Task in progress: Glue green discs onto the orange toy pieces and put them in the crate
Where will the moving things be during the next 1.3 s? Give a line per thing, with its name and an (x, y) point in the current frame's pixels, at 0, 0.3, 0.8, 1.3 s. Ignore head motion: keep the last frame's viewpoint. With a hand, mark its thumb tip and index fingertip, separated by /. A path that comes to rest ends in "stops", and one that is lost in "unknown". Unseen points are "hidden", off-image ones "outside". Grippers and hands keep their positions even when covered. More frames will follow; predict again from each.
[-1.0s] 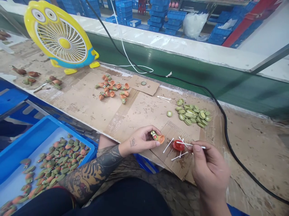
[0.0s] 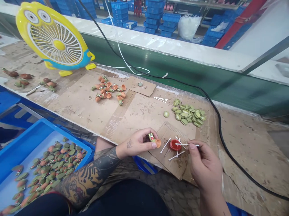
green disc: hidden hidden (204, 135) (204, 150)
right hand: (188, 144)/(185, 143) (202, 128)/(202, 123) (208, 135)/(202, 132) (208, 154)/(205, 153)

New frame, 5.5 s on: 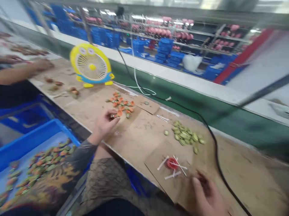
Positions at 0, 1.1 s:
orange toy piece: (117, 114) (155, 152)
left hand: (123, 117)/(117, 115) (159, 160)/(158, 150)
right hand: (194, 177)/(195, 174) (187, 170)/(184, 170)

